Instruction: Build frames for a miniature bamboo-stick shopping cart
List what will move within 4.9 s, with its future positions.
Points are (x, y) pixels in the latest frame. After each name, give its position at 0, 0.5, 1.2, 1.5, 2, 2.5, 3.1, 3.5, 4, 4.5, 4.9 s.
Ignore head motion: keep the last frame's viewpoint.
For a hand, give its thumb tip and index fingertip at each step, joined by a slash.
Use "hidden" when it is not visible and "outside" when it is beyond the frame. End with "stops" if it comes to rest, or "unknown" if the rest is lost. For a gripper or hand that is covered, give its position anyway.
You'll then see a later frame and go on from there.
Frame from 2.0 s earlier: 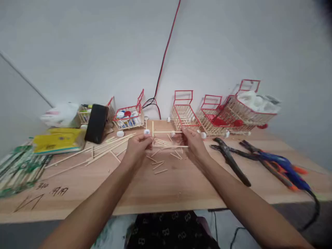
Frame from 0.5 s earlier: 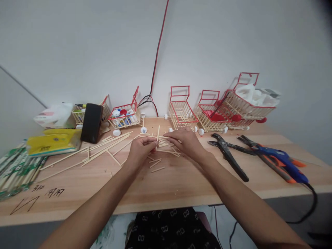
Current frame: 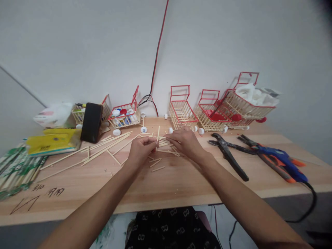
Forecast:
rectangular bamboo-stick frame: (169, 143) (169, 143) (165, 137) (164, 137) (163, 138) stops
short bamboo stick: (158, 169) (158, 169) (158, 169) (157, 169) (160, 194) stops
short bamboo stick: (156, 163) (156, 163) (156, 163) (157, 162) (159, 160) (164, 158) (162, 141) stops
left hand: (160, 143)/(159, 143) (160, 143)/(160, 143) (153, 138)/(150, 137) stops
right hand: (168, 139)/(165, 139) (168, 139)/(165, 140) (157, 153)/(154, 154) (156, 159)/(155, 160) (164, 160)/(162, 161) (170, 158)/(167, 159) (160, 136)/(163, 139) (160, 136)/(162, 140) (159, 136)/(163, 140) (159, 136)/(162, 140) (163, 138)/(163, 140)

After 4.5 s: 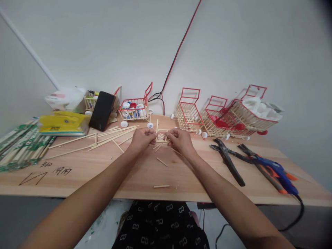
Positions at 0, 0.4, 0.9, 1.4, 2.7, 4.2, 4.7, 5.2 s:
short bamboo stick: (167, 137) (168, 136) (167, 137) (167, 137) (167, 137) (162, 152) stops
right hand: (166, 133)/(167, 137) (169, 134)/(169, 137) (169, 137)/(169, 141) (167, 132)/(167, 136) (166, 133)/(167, 137) (167, 138)/(164, 136) (180, 133)/(177, 130) (180, 134)/(177, 137)

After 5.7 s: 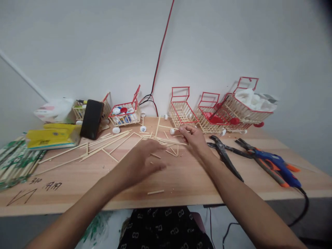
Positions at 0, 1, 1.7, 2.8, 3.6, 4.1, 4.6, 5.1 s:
rectangular bamboo-stick frame: (171, 135) (170, 136) (165, 142) stops
left hand: (163, 165)/(166, 151) (155, 134)/(154, 125) (153, 138)/(152, 135) (152, 137)/(151, 137) (151, 139)/(153, 134) (152, 137)/(153, 140) stops
right hand: (180, 128)/(178, 133) (178, 127)/(176, 134) (171, 134)/(169, 138) stops

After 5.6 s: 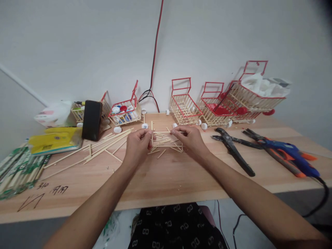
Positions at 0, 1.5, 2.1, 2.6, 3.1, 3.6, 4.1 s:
rectangular bamboo-stick frame: (167, 139) (166, 136) (167, 167) (165, 170) (165, 172) (160, 174) (158, 175)
short bamboo stick: (161, 154) (161, 154) (161, 154) (161, 154) (160, 152) (160, 163) (156, 172)
left hand: (154, 131)/(155, 139) (154, 133)/(152, 137) (151, 161)/(147, 169) (149, 166)/(145, 174) (144, 166)/(139, 178) (144, 185)/(144, 171) (146, 188)/(146, 176)
right hand: (173, 131)/(171, 134) (179, 127)/(176, 133) (180, 156)/(180, 162) (168, 148)/(164, 149) (169, 148)/(170, 150) (169, 166)/(171, 170) (160, 173)/(165, 180)

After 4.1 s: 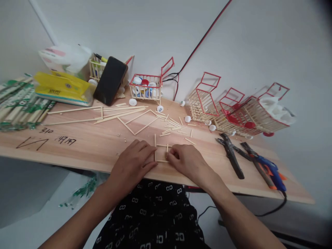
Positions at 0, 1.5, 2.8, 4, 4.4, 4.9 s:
left hand: (157, 162)/(159, 152) (158, 161)/(158, 153) (157, 162)/(158, 153) (153, 154)/(155, 155) (153, 155)/(155, 155) (153, 156)/(152, 160)
right hand: (169, 153)/(173, 161) (174, 157)/(166, 150) (175, 168)/(168, 159) (158, 174)/(157, 148) (155, 174)/(155, 147) (154, 172)/(154, 148)

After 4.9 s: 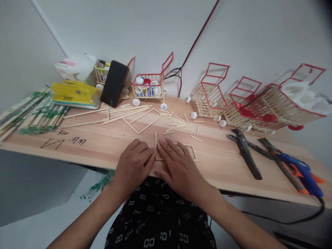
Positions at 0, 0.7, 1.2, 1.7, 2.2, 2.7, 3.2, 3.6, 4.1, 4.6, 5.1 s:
rectangular bamboo-stick frame: (175, 152) (175, 152) (175, 153) (177, 153) (183, 134) (185, 133) (189, 136) (190, 135) (196, 127) (197, 124) (200, 121)
short bamboo stick: hidden hidden (166, 152) (165, 152) (172, 131) (174, 130) (182, 135) (179, 130) (183, 133) stops
left hand: (155, 154)/(155, 158) (145, 149)/(147, 143) (143, 151)/(146, 150) (156, 150)/(153, 153) (156, 127)/(156, 129) (175, 131)/(175, 128) (186, 136)/(181, 136) (184, 135)/(179, 134) (176, 114)/(172, 120) (179, 113)/(174, 121) (185, 109)/(179, 117)
right hand: (157, 170)/(157, 146) (154, 172)/(154, 148) (183, 147)/(177, 135) (185, 144)/(187, 146) (198, 130)/(200, 133) (197, 127)/(197, 129) (196, 129)/(195, 131) (204, 124)/(200, 128) (209, 120)/(205, 123) (215, 116)/(206, 116) (220, 114)/(208, 122)

